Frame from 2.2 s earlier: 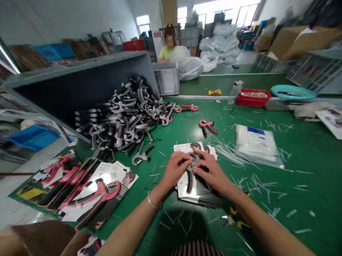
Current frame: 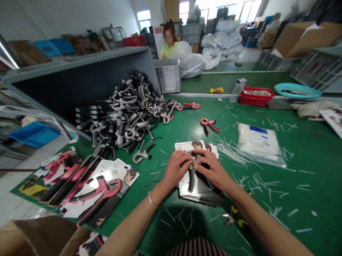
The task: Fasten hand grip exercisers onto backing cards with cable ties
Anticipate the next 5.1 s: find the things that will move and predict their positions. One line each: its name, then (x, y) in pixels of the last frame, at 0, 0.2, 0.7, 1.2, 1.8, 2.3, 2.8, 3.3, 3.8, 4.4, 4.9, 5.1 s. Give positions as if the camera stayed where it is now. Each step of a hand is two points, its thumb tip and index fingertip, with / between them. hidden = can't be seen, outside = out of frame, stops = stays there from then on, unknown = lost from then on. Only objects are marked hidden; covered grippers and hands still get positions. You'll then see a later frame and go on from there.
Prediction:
grey and black hand grip: (193, 169) (194, 170) (196, 163) (193, 166) (194, 166) (195, 167) (196, 166) (196, 165) (200, 164) (187, 167) (203, 164) (204, 165)
printed backing card: (197, 178) (197, 178) (198, 174) (197, 173) (196, 174) (197, 173) (197, 172) (197, 172) (200, 170) (187, 167) (202, 165) (203, 165)
yellow-handled cutting pliers: (235, 218) (235, 218) (235, 218) (235, 218) (235, 218) (235, 218) (235, 218) (235, 218) (235, 218) (235, 218) (262, 201) (246, 193)
white cable tie: (193, 162) (193, 162) (195, 167) (198, 168) hidden hidden hidden hidden hidden (191, 162) (204, 161) (205, 162)
white cable tie: hidden hidden hidden hidden (190, 179) (193, 177) (193, 178) (193, 179) (198, 182) (175, 176) hidden hidden
left hand: (193, 161)/(195, 161) (192, 159)/(193, 160) (198, 174)/(198, 176) (188, 185)/(181, 173) (184, 182)/(187, 180) (189, 179)/(190, 178) (188, 180)/(189, 178) (191, 182)/(193, 183) (197, 187)/(197, 186) (169, 170)/(169, 166) (199, 170)/(194, 161) (198, 171)/(193, 161)
right hand: (195, 165)/(195, 168) (195, 163)/(194, 166) (198, 162)/(194, 155) (203, 184)/(198, 184) (195, 182)/(195, 184) (198, 180)/(199, 181) (196, 180)/(198, 182) (195, 181)/(195, 181) (199, 183)/(198, 182) (248, 224)/(237, 194) (268, 205)/(258, 207) (257, 204)/(241, 198)

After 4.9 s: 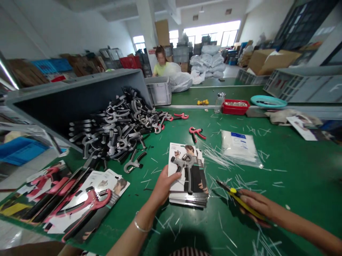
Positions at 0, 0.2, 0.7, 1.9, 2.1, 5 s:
grey and black hand grip: (185, 167) (187, 167) (185, 168) (185, 168) (185, 167) (99, 214)
printed backing card: (185, 168) (186, 168) (184, 168) (184, 168) (185, 168) (102, 212)
yellow-handled cutting pliers: (237, 196) (220, 190) (205, 188) (201, 178) (202, 178) (210, 222)
left hand: (181, 172)/(179, 165) (181, 173)/(178, 165) (179, 175)/(176, 166) (180, 171)/(178, 166) (180, 172)/(177, 167) (132, 187)/(133, 180)
right hand: (240, 199)/(236, 203) (226, 196)/(217, 194) (210, 186)/(200, 192) (202, 182)/(201, 182) (203, 185)/(203, 184) (218, 167)/(215, 167)

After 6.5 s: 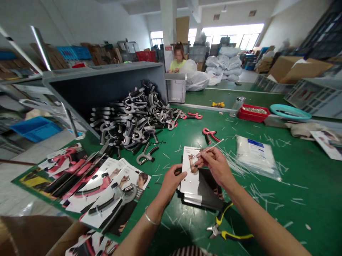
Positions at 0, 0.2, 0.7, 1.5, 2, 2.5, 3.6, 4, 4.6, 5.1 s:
printed backing card: (199, 173) (187, 174) (185, 176) (186, 177) (190, 176) (189, 177) (189, 177) (195, 175) (195, 171) (193, 169)
white cable tie: (207, 149) (201, 152) (192, 162) (187, 168) (190, 167) (191, 169) hidden hidden hidden hidden
left hand: (187, 174)/(185, 167) (175, 173)/(174, 168) unknown
right hand: (204, 152)/(205, 154) (197, 153)/(198, 154) (191, 160)/(189, 162) (188, 168)/(185, 170) (193, 166)/(190, 167) (197, 168)/(192, 171) (233, 159)/(231, 159) (243, 158)/(242, 160) (241, 157)/(241, 162) (245, 160)/(243, 165)

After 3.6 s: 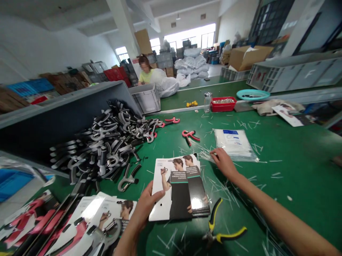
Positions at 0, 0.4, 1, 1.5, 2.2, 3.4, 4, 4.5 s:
printed backing card: (172, 189) (178, 185) (175, 183) (172, 182) (161, 189) (164, 194) (168, 195) (169, 196)
white cable tie: hidden hidden (217, 153) (216, 160) (194, 160) (151, 181) stops
left hand: (168, 190)/(164, 178) (164, 197)/(165, 189) (164, 195)/(164, 188) (160, 190)/(158, 184) (150, 195)/(151, 189) (148, 183)/(154, 179) (156, 204)/(155, 200) (157, 190)/(159, 187)
right hand: (211, 156)/(209, 156) (221, 151)/(222, 153) (217, 151)/(220, 155) (215, 157)/(216, 161) (200, 168)/(202, 172) (159, 175)/(159, 176) (159, 178)/(160, 179) (162, 176)/(159, 178)

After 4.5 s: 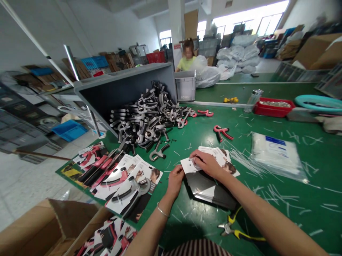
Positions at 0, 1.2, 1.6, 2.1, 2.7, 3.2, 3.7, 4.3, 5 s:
printed backing card: (204, 176) (206, 173) (209, 168) (213, 167) (215, 178) (216, 173) stops
pink and black hand grip: (222, 132) (222, 132) (222, 132) (221, 130) (209, 152) (210, 167) stops
white cable tie: (191, 160) (190, 163) (199, 156) (207, 176) (206, 181) hidden hidden hidden hidden
left hand: (187, 168)/(188, 167) (178, 157)/(184, 158) (189, 161)/(189, 159) (204, 182)/(199, 174) (197, 157)/(197, 148) (201, 158)/(204, 155) (210, 161)/(212, 161) (211, 162)/(214, 162) (212, 163)/(214, 164)
right hand: (195, 158)/(192, 159) (192, 164)/(191, 165) (206, 153)/(204, 154) (217, 133)/(220, 132) (226, 154)/(220, 160) (223, 174)/(220, 174) (215, 172)/(212, 170) (215, 168)/(213, 171) (215, 165)/(212, 168)

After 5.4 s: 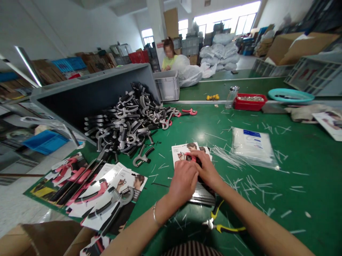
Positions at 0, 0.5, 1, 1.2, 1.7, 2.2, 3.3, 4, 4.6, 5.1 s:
printed backing card: (194, 174) (190, 175) (186, 175) (186, 175) (186, 174) (187, 173) (186, 173) (186, 173) (187, 175) (185, 167)
pink and black hand grip: (193, 160) (188, 168) stops
white cable tie: (196, 165) (193, 169) hidden hidden hidden hidden hidden hidden hidden (189, 162)
white cable tie: hidden hidden (181, 178) (182, 175) (183, 176) (184, 176) (183, 177) (183, 175) (183, 179) (174, 174)
left hand: (196, 173)/(198, 175) (185, 184)/(180, 179) (175, 178)/(178, 177) (182, 179)/(183, 175) (183, 174)/(182, 171) (183, 176)/(182, 173) (181, 176)/(180, 171) (182, 178)/(184, 173) (182, 183)/(181, 173) (172, 176)/(171, 173)
right hand: (192, 161)/(188, 154) (194, 184)/(191, 183) (188, 178)/(185, 179) (186, 177)/(183, 173) (188, 175)/(188, 177) (188, 175)/(189, 179) (187, 176)/(187, 180) (186, 176)/(185, 179) (186, 178)/(185, 180) (211, 185)/(210, 184)

